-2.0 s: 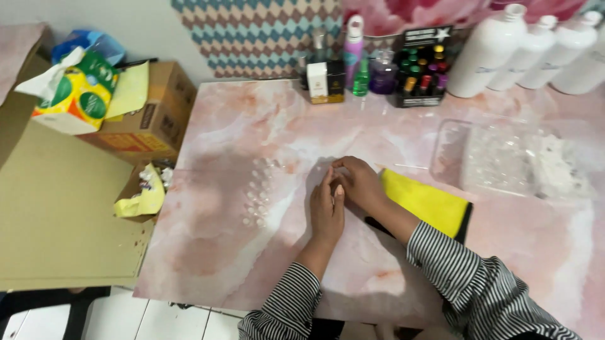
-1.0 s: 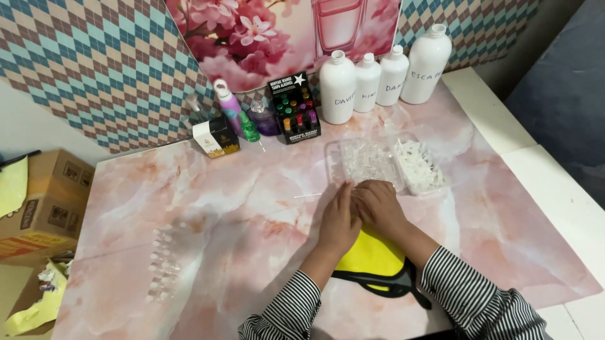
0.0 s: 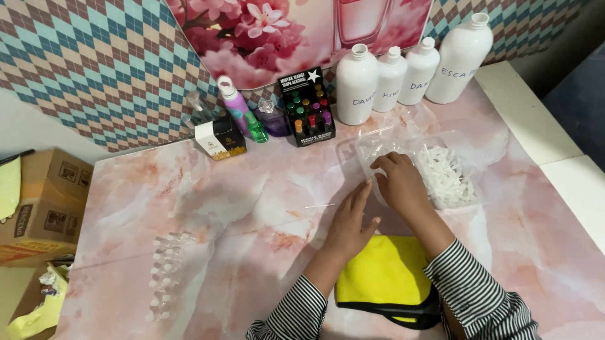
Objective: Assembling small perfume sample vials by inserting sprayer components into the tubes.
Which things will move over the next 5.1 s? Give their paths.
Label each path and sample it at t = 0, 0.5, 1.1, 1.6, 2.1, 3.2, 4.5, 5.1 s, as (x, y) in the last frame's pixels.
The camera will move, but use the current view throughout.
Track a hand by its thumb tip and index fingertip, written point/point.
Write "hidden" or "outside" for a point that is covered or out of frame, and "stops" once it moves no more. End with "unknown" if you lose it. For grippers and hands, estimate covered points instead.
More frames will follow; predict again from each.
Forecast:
white cotton swab: (320, 206) (320, 206) (310, 205) (313, 171) (309, 176) (297, 187) (302, 184) (302, 185)
small clear sample vial: hidden (372, 167) (284, 203) (289, 193) (293, 200) (284, 197) stops
left hand: (378, 217)/(370, 177) (364, 212)/(356, 176) (287, 206)/(282, 189) (294, 201)/(286, 189) (297, 203)/(292, 197) (292, 196)/(289, 192) (287, 192)/(291, 191) (295, 198)/(287, 186)
right hand: (380, 175)/(375, 169) (372, 168)/(368, 162) (325, 211)/(316, 202) (311, 176)/(321, 162) (308, 179)/(320, 162) (303, 180)/(310, 174) (306, 177)/(314, 174) (311, 173)/(320, 172)

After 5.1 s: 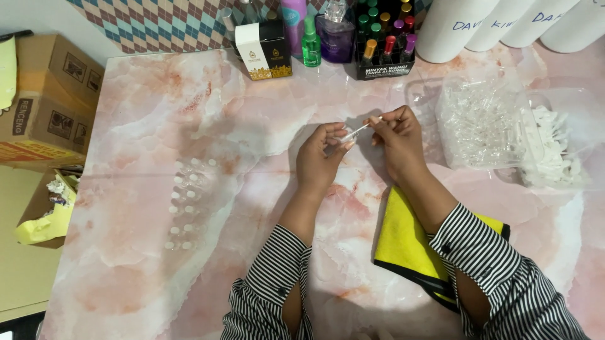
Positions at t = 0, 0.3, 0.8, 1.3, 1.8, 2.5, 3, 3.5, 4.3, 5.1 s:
white cotton swab: (360, 129) (360, 132) (357, 133) (363, 131) (366, 128) (359, 133) (379, 122) (362, 128) stops
right hand: (373, 117)/(385, 117) (368, 120)/(378, 122) (368, 120)/(378, 122) (368, 119)/(378, 120) (372, 114)/(386, 117) (364, 119)/(377, 122) (393, 103)/(404, 110) (367, 119)/(379, 115) (369, 118)/(378, 124) (376, 112)/(386, 121)

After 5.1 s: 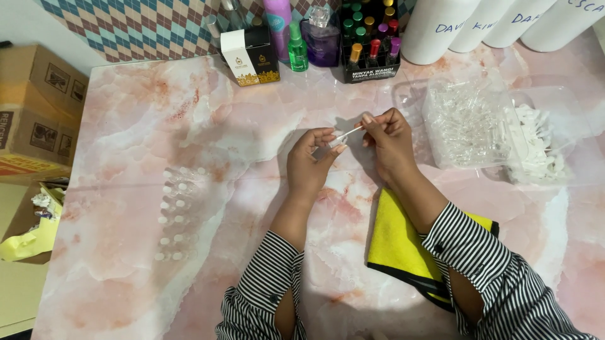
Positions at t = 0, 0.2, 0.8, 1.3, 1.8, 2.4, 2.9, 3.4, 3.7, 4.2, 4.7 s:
white cotton swab: (354, 130) (358, 128) (350, 134) (352, 135) (366, 127) (352, 139) (356, 135) (354, 137) (352, 132) (353, 134) (345, 131)
left hand: (344, 147)/(333, 131) (343, 147)/(332, 132) (335, 137)/(339, 136) (342, 144)/(335, 133) (341, 144)/(333, 131) (350, 154)/(344, 138) (345, 146)/(346, 140) (351, 156)/(345, 140) (338, 139)/(336, 130) (349, 148)/(342, 140) (320, 132)/(330, 128)
right hand: (364, 115)/(374, 124) (369, 112)/(379, 121) (356, 120)/(367, 127) (367, 115)/(376, 122) (377, 108)/(385, 118) (352, 127)/(365, 126) (349, 128)/(366, 129) (359, 119)/(370, 123) (357, 121)/(366, 123) stops

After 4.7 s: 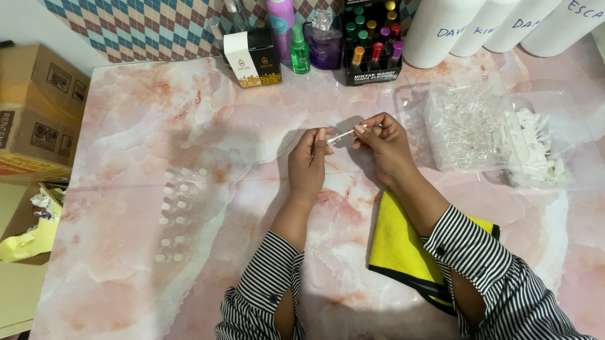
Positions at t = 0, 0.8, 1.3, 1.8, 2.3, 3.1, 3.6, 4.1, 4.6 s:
white cotton swab: (347, 133) (351, 135) (357, 132) (362, 127) (357, 129) (354, 133) (361, 132) (351, 135) (353, 136)
left hand: (322, 134)/(332, 130) (347, 148)/(333, 131) (330, 136)/(335, 132) (346, 150)/(336, 134) (345, 146)/(341, 132) (344, 147)/(340, 136) (327, 136)/(337, 134) (345, 148)/(337, 134) (350, 153)/(342, 139)
right hand: (358, 127)/(365, 126) (364, 124)/(372, 125) (368, 120)/(374, 120) (375, 115)/(381, 118) (367, 119)/(375, 118) (361, 126)/(371, 128) (370, 121)/(378, 122) (358, 128)/(369, 129) (361, 127)/(370, 129)

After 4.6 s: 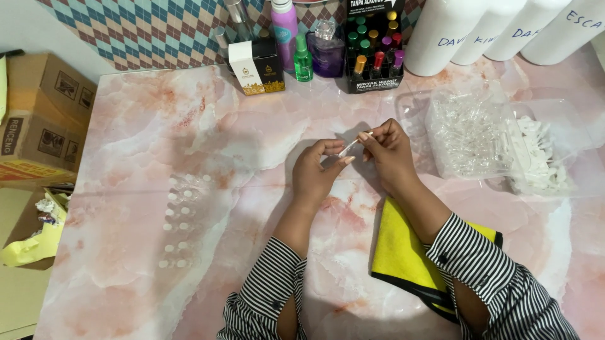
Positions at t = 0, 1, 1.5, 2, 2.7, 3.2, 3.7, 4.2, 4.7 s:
white cotton swab: (354, 143) (367, 136) (354, 145) (358, 141) (366, 140) (359, 145) (362, 139) (357, 143) (363, 140)
left hand: (352, 160)/(344, 145) (348, 156)/(341, 143) (333, 142)/(342, 139) (347, 153)/(345, 145) (351, 158)/(343, 145) (339, 147)/(344, 146) (343, 146)/(344, 146) (349, 157)/(341, 143) (346, 149)/(340, 141)
right hand: (363, 134)/(372, 136) (377, 122)/(390, 125) (359, 134)/(371, 135) (363, 132)/(374, 133) (372, 125)/(384, 128) (363, 130)/(375, 131) (368, 128)/(381, 130) (364, 131)/(375, 134) (371, 126)/(382, 130)

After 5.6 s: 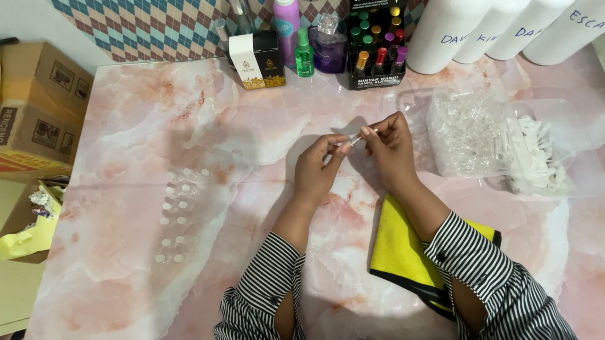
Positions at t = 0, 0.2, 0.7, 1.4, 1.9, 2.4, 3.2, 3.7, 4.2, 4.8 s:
white cotton swab: (360, 138) (355, 142) (362, 140) (368, 136) (360, 141) (358, 142) (373, 135) (365, 134) (356, 139) (362, 144)
small clear sample vial: (344, 145) (341, 150) (342, 148) (342, 148) (342, 150) (342, 149) (342, 145) (336, 143) (332, 138) (336, 136)
left hand: (348, 145)/(347, 140) (336, 141)/(341, 133) (332, 141)/(335, 128) (333, 141)/(335, 129) (352, 155)/(339, 131) (351, 153)/(339, 132) (348, 149)/(338, 132) (336, 139)/(334, 129) (329, 137)/(325, 124) (333, 137)/(332, 130)
right hand: (364, 127)/(378, 129) (359, 130)/(372, 132) (368, 126)/(379, 128) (377, 119)/(390, 124) (362, 126)/(377, 129) (362, 127)/(377, 135) (383, 114)/(394, 123) (369, 124)/(384, 126) (354, 138)/(365, 131) (360, 145)/(362, 142)

